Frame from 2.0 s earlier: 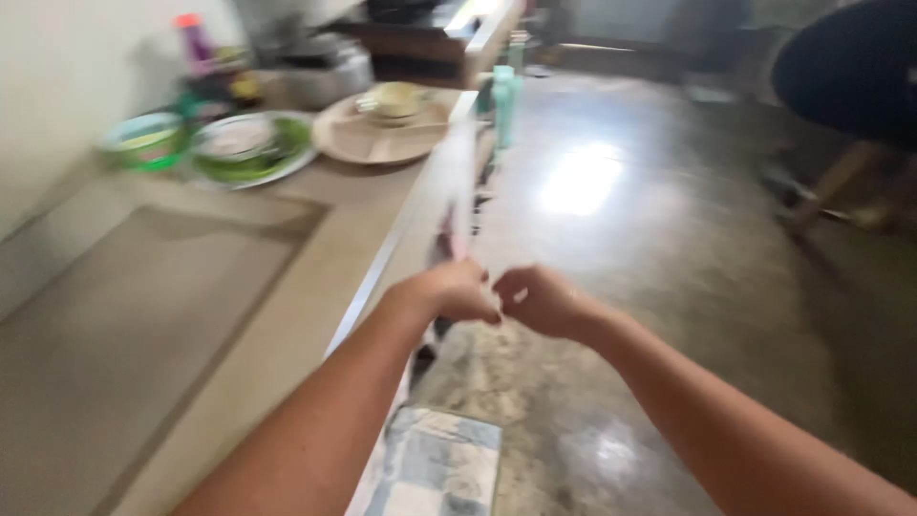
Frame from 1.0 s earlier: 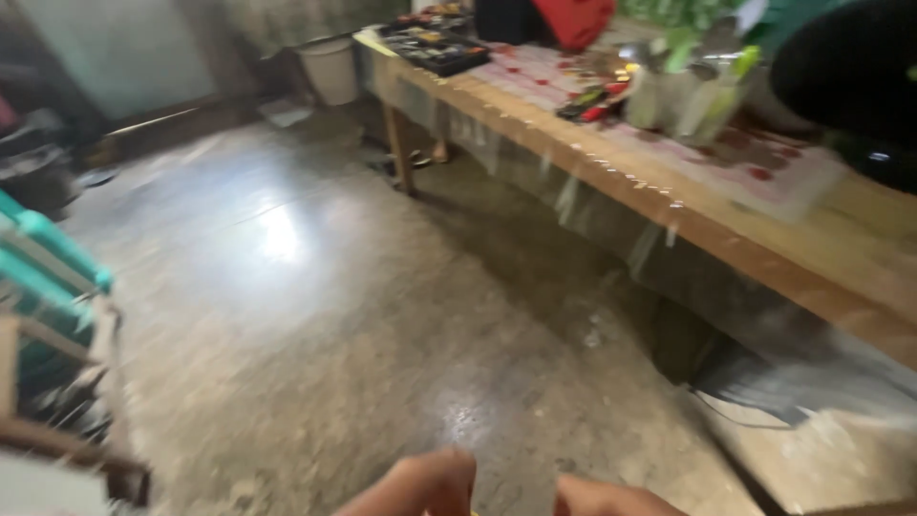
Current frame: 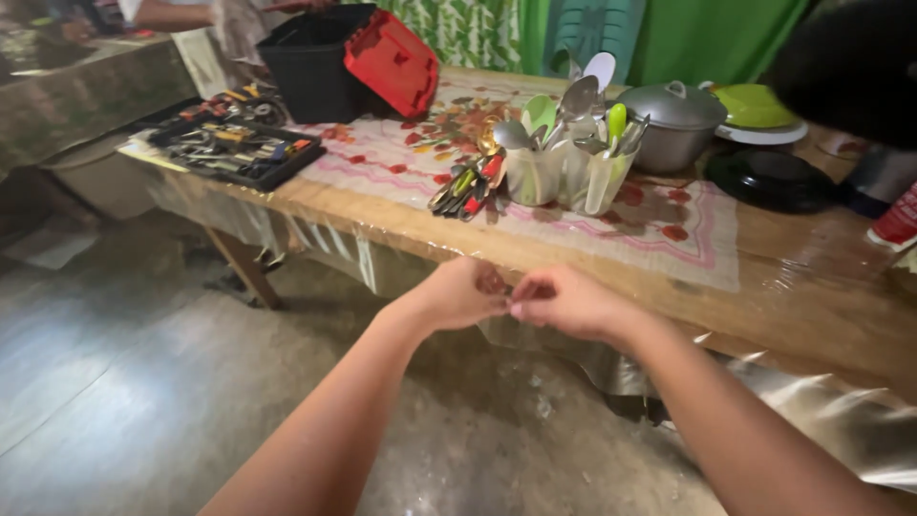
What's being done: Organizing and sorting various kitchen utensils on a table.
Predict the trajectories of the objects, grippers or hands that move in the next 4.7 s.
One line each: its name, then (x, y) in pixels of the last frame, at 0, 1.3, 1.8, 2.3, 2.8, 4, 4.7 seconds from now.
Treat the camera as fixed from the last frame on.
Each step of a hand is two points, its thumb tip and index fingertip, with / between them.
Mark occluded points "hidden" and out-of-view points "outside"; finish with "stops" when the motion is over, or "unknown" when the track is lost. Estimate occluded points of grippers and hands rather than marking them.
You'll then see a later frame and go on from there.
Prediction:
clear plastic jug of cutlery: (600, 179) (600, 179) (595, 177) (606, 173) (710, 170) (844, 229) (822, 226)
slim steel serving spoon: hidden (624, 115) (624, 115) (624, 115) (624, 115) (624, 115) outside
left hand: (510, 311)/(495, 296) (573, 163)/(557, 159) (581, 181)/(562, 173) (588, 156)/(589, 168) (691, 156)/(684, 171) (815, 214)/(801, 229) (876, 203)/(838, 198)
right hand: (516, 313)/(514, 308) (628, 157)/(629, 169) (613, 168)/(607, 187) (622, 165)/(611, 175) (731, 173)/(721, 183) (879, 225)/(865, 243) outside

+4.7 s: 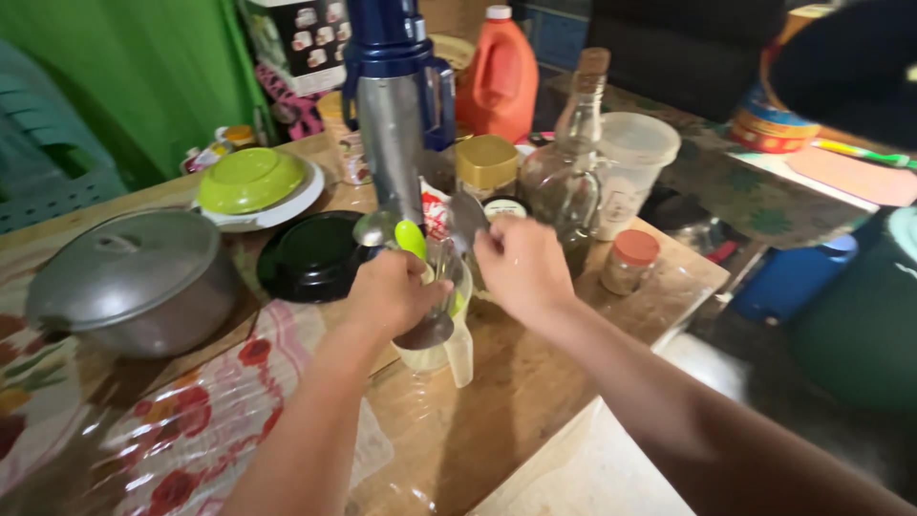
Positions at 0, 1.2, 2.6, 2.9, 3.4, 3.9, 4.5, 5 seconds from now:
slim steel serving spoon: (470, 229) (164, 228) (322, 435) (327, 437) (328, 440) (326, 436) (339, 444) (339, 444)
wide steel serving spoon with patterned handle: (426, 330) (426, 330) (426, 330) (426, 330) (426, 330) (426, 330) (426, 330) (408, 322)
left hand: (448, 290)/(415, 295) (178, 306)/(198, 312) (340, 462)/(336, 468) (338, 461)/(333, 462) (349, 471)/(354, 475) (349, 465)/(346, 481) (353, 288)/(349, 287) (388, 328)/(394, 314)
right hand: (479, 234)/(495, 248) (141, 283)/(151, 291) (333, 437)/(339, 440) (337, 440)/(345, 448) (348, 448)/(349, 462) (325, 453)/(340, 456) (388, 299)/(389, 299) (448, 328)/(417, 301)

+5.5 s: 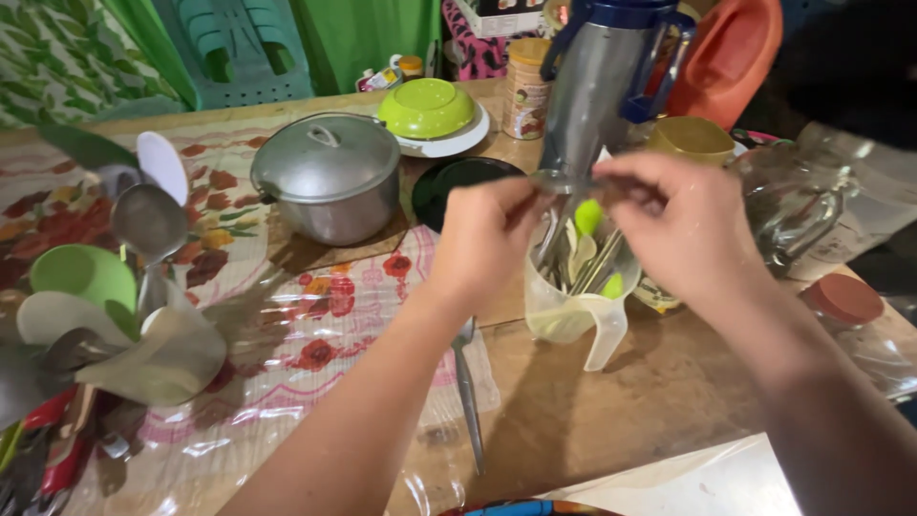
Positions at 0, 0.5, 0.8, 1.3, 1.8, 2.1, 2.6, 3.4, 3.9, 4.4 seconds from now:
wide steel serving spoon with patterned handle: (567, 193) (439, 205) (454, 328) (483, 372) (476, 378) (473, 376) (472, 368) (473, 390) stops
left hand: (546, 201)/(542, 196) (405, 164)/(414, 195) (425, 292)/(426, 310) (454, 377)/(436, 375) (453, 391)/(431, 376) (454, 388)/(440, 382) (454, 370)/(440, 381) (538, 299)/(511, 290) (552, 294)/(548, 318) (506, 300)/(509, 322)
right hand: (616, 199)/(603, 166) (440, 231)/(450, 218) (448, 340)/(462, 337) (474, 376)/(491, 380) (466, 381)/(485, 386) (460, 380)/(486, 378) (466, 364)/(481, 356) (613, 283)/(625, 276) (627, 297)/(641, 267) (609, 261)/(629, 226)

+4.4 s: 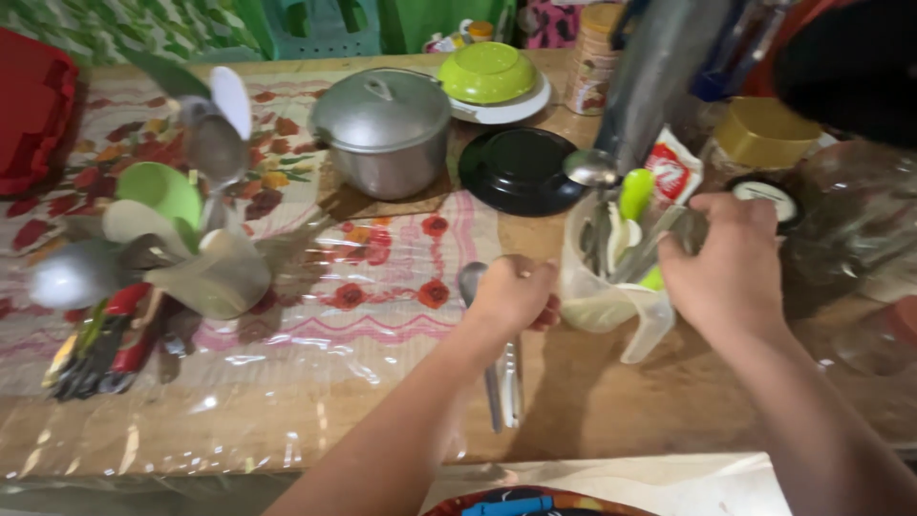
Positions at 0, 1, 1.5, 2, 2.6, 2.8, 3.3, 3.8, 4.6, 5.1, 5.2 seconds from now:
clear plastic jug of cutlery: (619, 272) (641, 283) stops
large round steel serving spoon: (77, 274) (77, 274) (89, 262) (57, 244) outside (94, 165) (280, 227) (395, 274) (510, 310) (508, 318) (510, 318)
left hand: (554, 263)/(553, 285) (217, 296)/(236, 302) (103, 271)/(135, 275) (37, 242)/(74, 253) outside outside (229, 265)/(256, 278) (359, 301)/(374, 308) (502, 322)/(502, 326) (500, 331)/(501, 326) (502, 330)/(504, 325)
right hand: (670, 238)/(700, 204) (237, 258)/(237, 236) (177, 303)/(181, 284) (155, 301)/(162, 278) (40, 215)/(22, 193) (139, 232)/(145, 232) (261, 277)/(264, 266) (380, 306)/(381, 301) (508, 329)/(500, 332) (505, 337)/(507, 334) (504, 335)/(506, 338)

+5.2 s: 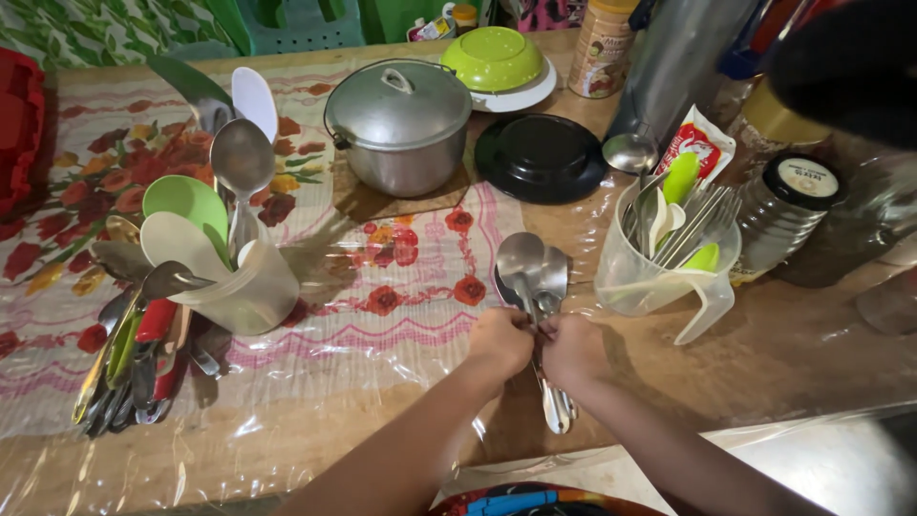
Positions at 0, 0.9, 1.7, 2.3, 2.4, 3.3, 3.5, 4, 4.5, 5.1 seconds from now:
large round steel serving spoon: (533, 312) (535, 324) (561, 304) stops
white plastic tub of ladles and paddles: (245, 288) (245, 288) (246, 295) (244, 289) (238, 284) (308, 226) (305, 227) (298, 228) (292, 231) (287, 240)
left hand: (532, 328)/(532, 322) (542, 302)/(540, 301) (287, 309)/(271, 311) (195, 284)/(207, 292) (189, 277)/(194, 285) (270, 208)/(271, 218) (269, 211)/(278, 222) (267, 214)/(277, 228) (197, 255)/(208, 255) (115, 315)/(117, 328)
right hand: (536, 333)/(537, 335) (559, 303)/(558, 296) (364, 306)/(364, 303) (238, 268)/(262, 247) (245, 266)/(259, 257) (315, 205)/(323, 208) (310, 209)/(317, 211) (299, 207)/(317, 213) (281, 204)/(314, 208) (291, 240)/(355, 236)

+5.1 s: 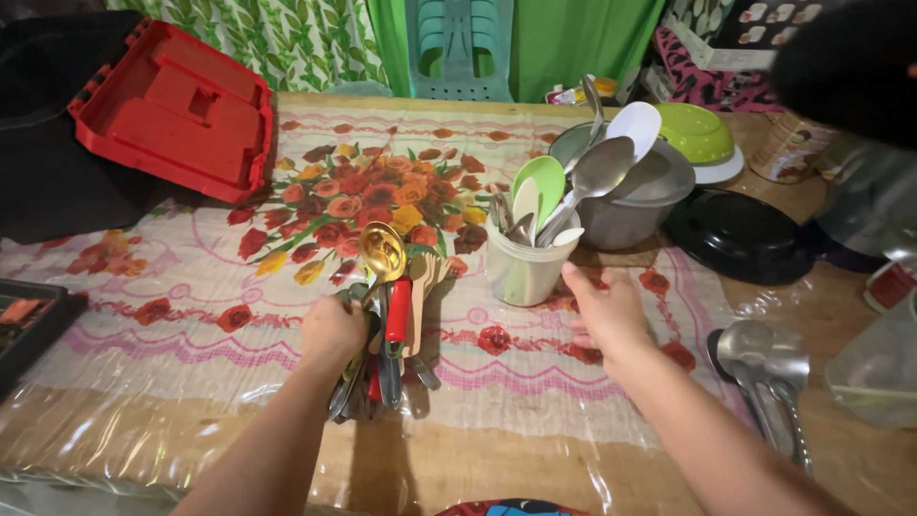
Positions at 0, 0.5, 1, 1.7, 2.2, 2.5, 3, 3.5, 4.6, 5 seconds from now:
perforated steel spatula: hidden hidden (379, 324) (365, 298) (378, 250) (379, 217) (522, 259) (640, 341) (617, 371) (617, 368)
left hand: (360, 304)/(351, 316) (386, 320)/(367, 329) (398, 343)/(357, 345) (372, 323)/(354, 335) (365, 312)/(388, 321) (370, 326)/(413, 323) (501, 390)/(536, 406) (639, 476)/(629, 478) (633, 435)/(616, 435) (644, 434)/(625, 427)
right hand: (568, 267)/(599, 273) (538, 343)/(552, 333) (515, 367)/(519, 359) (501, 362)/(495, 359) (464, 324)/(459, 336) (426, 289)/(414, 291) (515, 346)/(510, 334) (622, 414)/(615, 407) (613, 401)/(612, 407) (616, 397)/(616, 405)

